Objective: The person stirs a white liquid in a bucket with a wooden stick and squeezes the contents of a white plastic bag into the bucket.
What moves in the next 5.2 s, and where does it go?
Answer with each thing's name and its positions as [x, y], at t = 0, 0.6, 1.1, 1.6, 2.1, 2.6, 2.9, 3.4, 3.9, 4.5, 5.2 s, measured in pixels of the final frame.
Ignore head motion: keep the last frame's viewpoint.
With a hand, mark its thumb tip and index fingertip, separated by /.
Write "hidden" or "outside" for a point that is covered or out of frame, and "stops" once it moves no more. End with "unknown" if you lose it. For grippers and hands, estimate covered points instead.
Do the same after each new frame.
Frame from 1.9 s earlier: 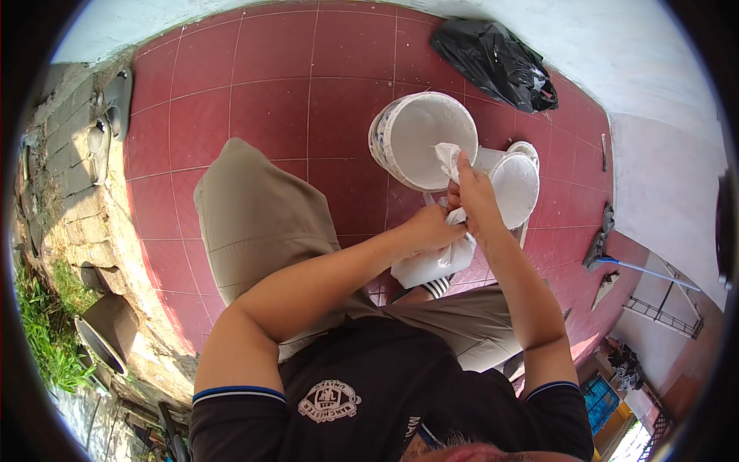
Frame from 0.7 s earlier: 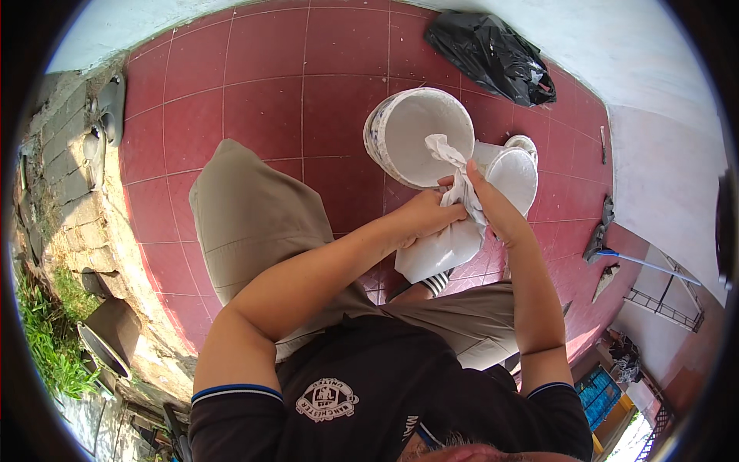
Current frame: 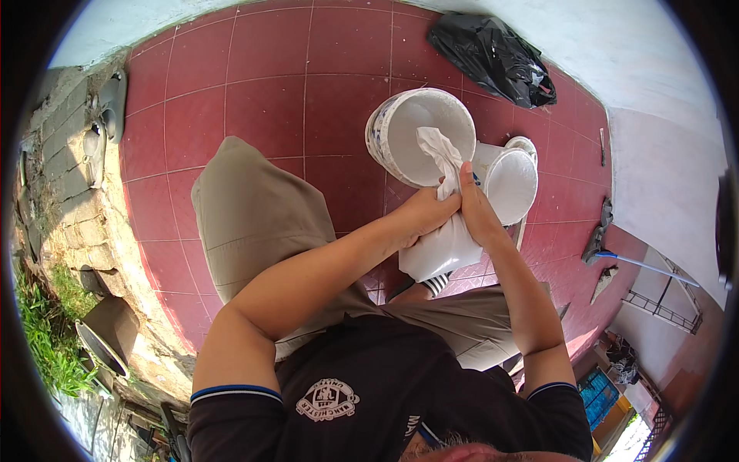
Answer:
white plastic bag: [448, 234] [448, 234] [448, 242] [447, 242] [453, 246] [455, 249] [455, 252] [455, 255] [455, 260] [455, 258] [454, 252]
left hand: [462, 191]/[460, 198] [465, 192]/[462, 194] [471, 202]/[463, 210] [467, 210]/[463, 215] [460, 218]/[462, 219] [461, 224]/[461, 230] [462, 226]/[462, 233] [464, 229]/[460, 241] [462, 234]/[457, 246] [465, 233]/[459, 242] [463, 225]/[458, 235]
right hand: [468, 161]/[442, 176] [467, 164]/[445, 175] [441, 184]/[438, 192] [449, 182]/[441, 188] [445, 174]/[439, 179] [441, 161]/[440, 172] [441, 159]/[438, 172] [439, 153]/[430, 166] [440, 152]/[436, 166] [452, 145]/[434, 164] [452, 142]/[443, 156]

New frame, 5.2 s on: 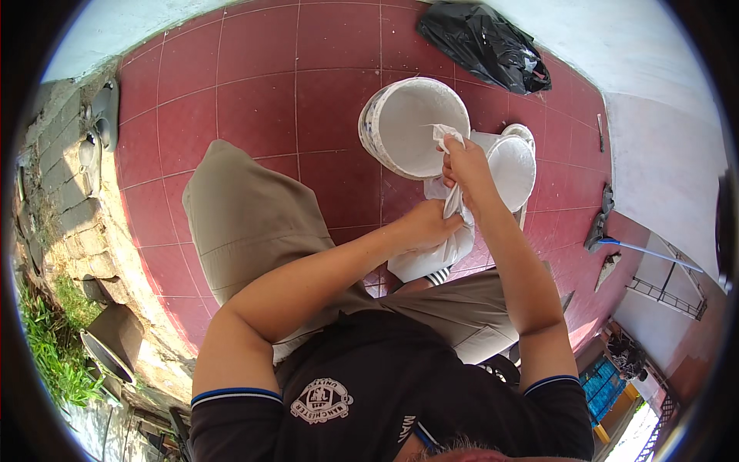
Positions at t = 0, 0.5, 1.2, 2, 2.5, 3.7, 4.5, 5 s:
white plastic bag: [453, 243] [454, 230] [445, 224] [447, 232] [445, 231] [455, 243] [457, 251] [459, 251]
left hand: [461, 215]/[456, 225] [463, 199]/[461, 210] [452, 183]/[452, 196] [463, 187]/[461, 194] [464, 194]/[460, 206] [461, 216]/[460, 226] [465, 225]/[454, 239] [465, 225]/[459, 233]
right hand: [446, 131]/[437, 145] [476, 134]/[442, 154] [463, 148]/[448, 177] [438, 170]/[433, 176] [443, 171]/[436, 175] [437, 150]/[435, 161] [433, 138]/[439, 157] [434, 137]/[440, 161]

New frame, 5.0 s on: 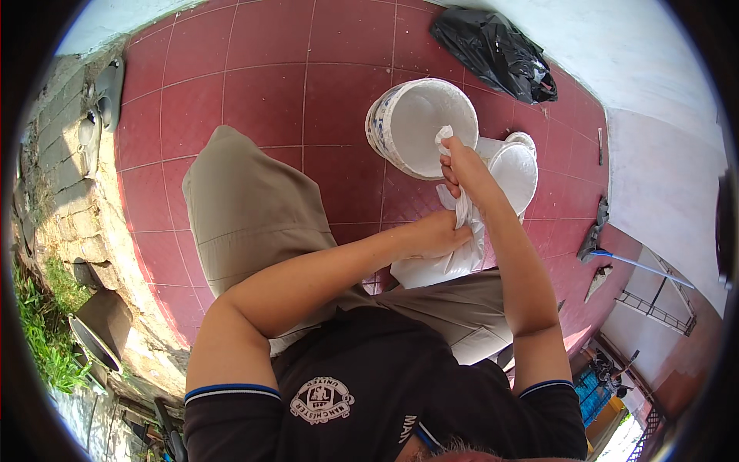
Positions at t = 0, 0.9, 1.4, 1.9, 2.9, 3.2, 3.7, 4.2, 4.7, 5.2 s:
white plastic bag: [462, 253] [471, 226] [470, 213] [464, 219] [470, 218] [473, 212] [512, 203] [536, 32] [441, 50] [442, 52]
left hand: [469, 228]/[462, 236] [471, 227]/[461, 240] [472, 228]/[464, 227] [469, 231]/[457, 227] [475, 214]/[465, 218] [475, 226]/[466, 220] [502, 239]/[491, 223] [520, 37]/outside [436, 113]/[425, 100] [457, 104]/[444, 94]
right hand: [446, 139]/[449, 163] [443, 155]/[447, 168] [459, 160]/[462, 171] [463, 144]/[457, 159] [443, 145]/[450, 151] [454, 176]/[456, 153] [533, 203]/[517, 164] [596, 18]/[585, 15] [467, 37]/[468, 40] [472, 40]/[472, 48]

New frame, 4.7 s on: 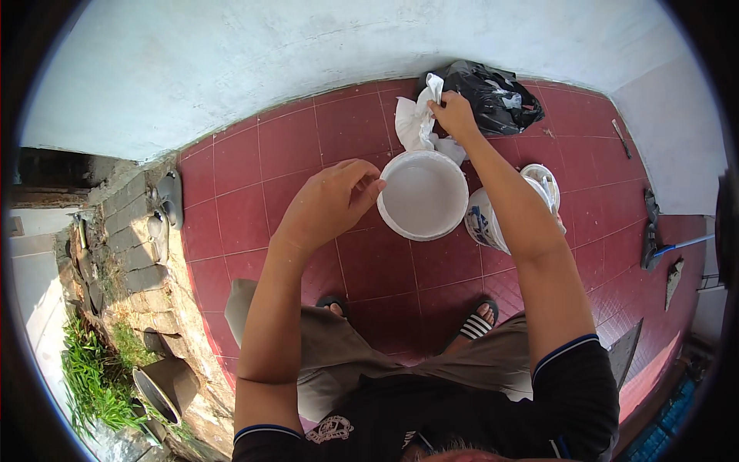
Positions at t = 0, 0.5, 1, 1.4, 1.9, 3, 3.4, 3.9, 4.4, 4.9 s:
wooden stick: [540, 302] [540, 302] [540, 302] [540, 302] [569, 244] [471, 184] [438, 154] [461, 133] [497, 128] [502, 140]
left hand: [381, 182]/[375, 174] [404, 167]/[396, 162] [405, 160]/[399, 155] [379, 156]/[375, 152] [363, 95]/[353, 100] [527, 168]/[506, 122] [488, 102]/[470, 89] [417, 110]/[406, 93] [364, 123]/[362, 123] [357, 129]/[356, 127]
right hand: [428, 99]/[434, 101] [442, 98]/[447, 105] [476, 105]/[477, 117] [557, 233]/[566, 229] [568, 263]/[577, 251] [467, 177]/[464, 174] [456, 164]/[480, 151] [452, 162]/[457, 150] [453, 167]/[457, 157] [454, 163]/[453, 151]

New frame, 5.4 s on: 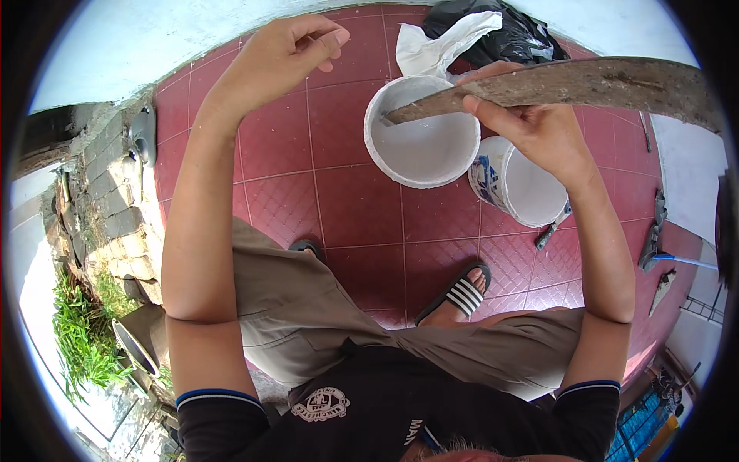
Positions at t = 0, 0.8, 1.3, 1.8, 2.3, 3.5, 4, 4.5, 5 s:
wooden stick: [548, 83] [535, 63] [526, 69] [525, 66] [540, 66] [634, 165] [621, 129] [624, 134] [628, 147]
left hand: [343, 35]/[342, 35] [351, 37]/[349, 37] [352, 38]/[351, 38] [354, 39]/[350, 39] [352, 39]/[350, 39] [366, 40]/[361, 41] [375, 40]/[367, 41] [372, 40]/[365, 40] [364, 42]/[358, 43]
right hand: [476, 95]/[475, 83] [497, 91]/[495, 79] [492, 98]/[487, 85] [488, 106]/[483, 93] [498, 86]/[491, 77] unknown

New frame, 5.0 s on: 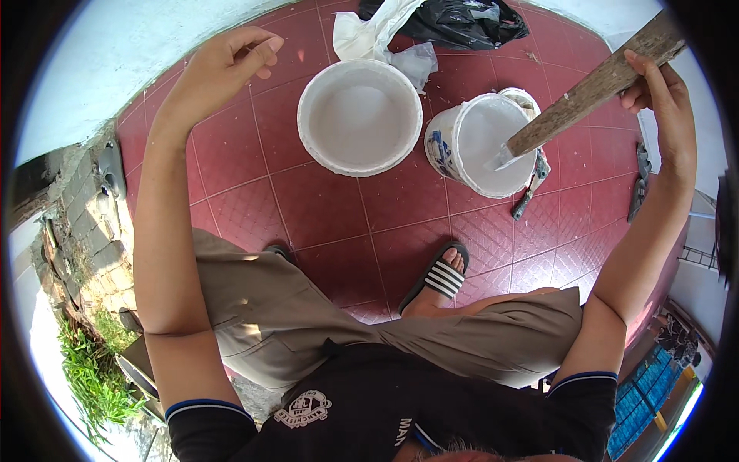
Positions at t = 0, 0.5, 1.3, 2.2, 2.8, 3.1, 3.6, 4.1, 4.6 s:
wooden stick: [589, 92] [507, 53] [467, 18] outside [430, 26] [471, 16] [466, 39] [517, 38] [470, 24]
left hand: [276, 40]/[277, 42] [252, 51]/[250, 55] [241, 57]/[246, 54] [246, 53]/[249, 54] [258, 53]/[260, 53] [256, 52]/[255, 53] stops

